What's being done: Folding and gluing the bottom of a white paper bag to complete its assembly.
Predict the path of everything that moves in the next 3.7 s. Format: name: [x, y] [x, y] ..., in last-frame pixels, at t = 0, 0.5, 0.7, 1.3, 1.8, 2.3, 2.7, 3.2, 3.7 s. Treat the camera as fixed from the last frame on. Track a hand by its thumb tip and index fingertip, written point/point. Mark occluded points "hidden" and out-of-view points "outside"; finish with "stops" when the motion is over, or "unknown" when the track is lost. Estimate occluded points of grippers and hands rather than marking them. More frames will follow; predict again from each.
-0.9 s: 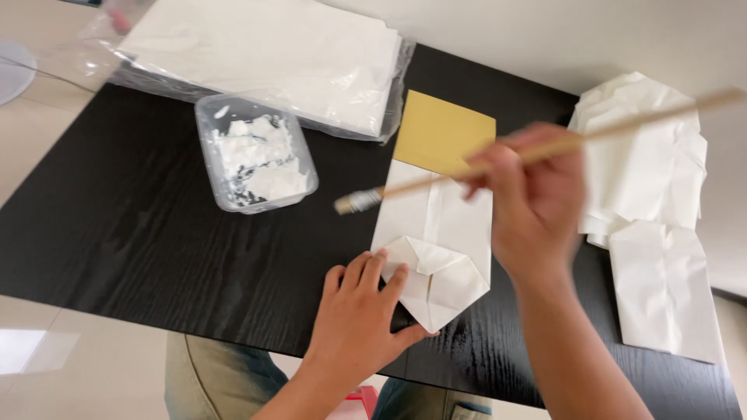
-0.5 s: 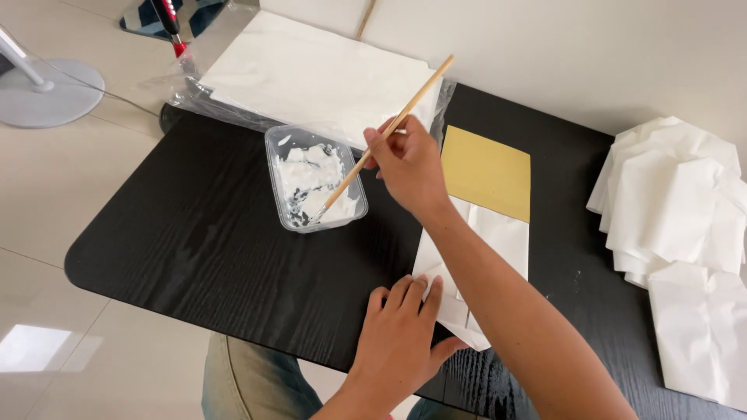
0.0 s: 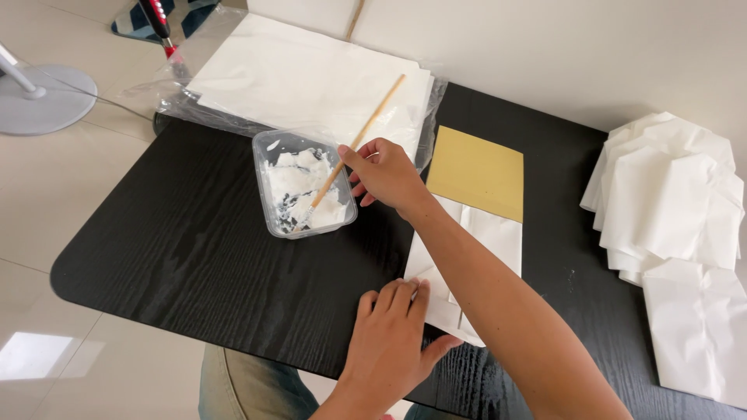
wooden glue brush: [356, 144] [329, 143] stops
white paper bag with yellow card insert: [476, 239] [467, 250] [469, 253] [472, 252] [482, 248] [476, 227] [470, 218] [475, 223] [469, 225]
left hand: [458, 338]/[423, 284] [448, 327]/[424, 289] [444, 323]/[422, 289] [449, 314]/[425, 275] [446, 296]/[434, 231] [451, 281]/[451, 242] [454, 271]/[452, 255] [455, 300]/[451, 291] [459, 305]/[450, 284]
right hand: [341, 147]/[358, 163] [499, 326]/[511, 315] [480, 352]/[509, 336] [470, 312]/[510, 328] [463, 296]/[501, 319] [471, 279]/[502, 273] [472, 273]/[488, 263] [485, 299]/[488, 289] [478, 298]/[482, 295]

